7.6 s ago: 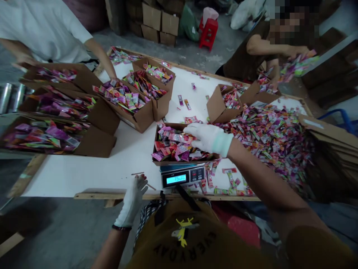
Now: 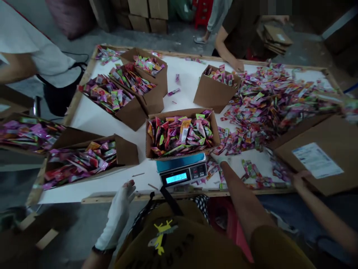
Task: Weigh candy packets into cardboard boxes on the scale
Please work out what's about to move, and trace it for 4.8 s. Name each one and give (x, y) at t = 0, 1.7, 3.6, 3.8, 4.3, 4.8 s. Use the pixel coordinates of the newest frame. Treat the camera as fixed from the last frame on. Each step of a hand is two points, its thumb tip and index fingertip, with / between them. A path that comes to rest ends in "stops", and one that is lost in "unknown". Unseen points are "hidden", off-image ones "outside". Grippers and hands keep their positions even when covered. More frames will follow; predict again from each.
left hand: (127, 184)/(132, 183) (138, 181)/(141, 180) (81, 138)/(97, 143) (117, 168)/(119, 170) (136, 185)/(138, 186) (133, 191)/(135, 190)
right hand: (210, 149)/(218, 145) (223, 136)/(226, 119) (194, 134)/(193, 126) (189, 131)/(188, 131) (194, 133)/(194, 132) (256, 150)/(255, 147)

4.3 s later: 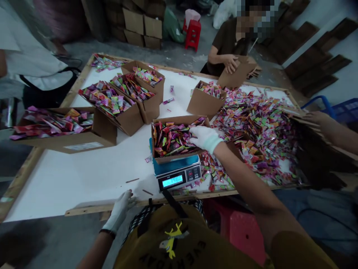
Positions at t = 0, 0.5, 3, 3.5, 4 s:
cardboard box of candy packets: hidden (240, 162) (244, 162) (214, 142) (182, 139)
left hand: (132, 190)/(133, 192) (127, 197)/(129, 196) (230, 144)/(225, 146) unknown
right hand: (192, 136)/(191, 135) (243, 146)/(242, 145) (247, 182)/(240, 179) (222, 163)/(216, 161) (195, 147)/(191, 138)

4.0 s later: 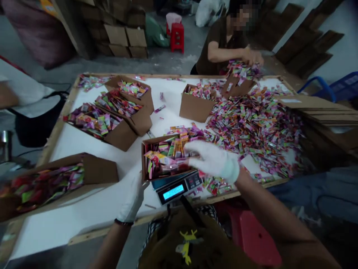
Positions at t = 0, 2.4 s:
right hand: (185, 161)/(180, 151) (255, 144)/(253, 140)

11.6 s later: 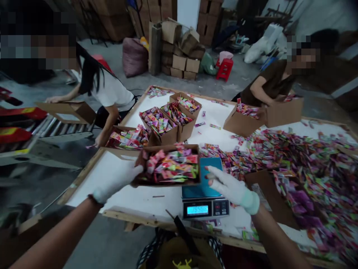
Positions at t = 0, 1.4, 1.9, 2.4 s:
cardboard box of candy packets: (280, 200) (286, 197) (216, 171) (218, 173)
right hand: (210, 182)/(207, 169) (292, 227)/(284, 211) (222, 189)/(215, 183) (267, 181)/(265, 172)

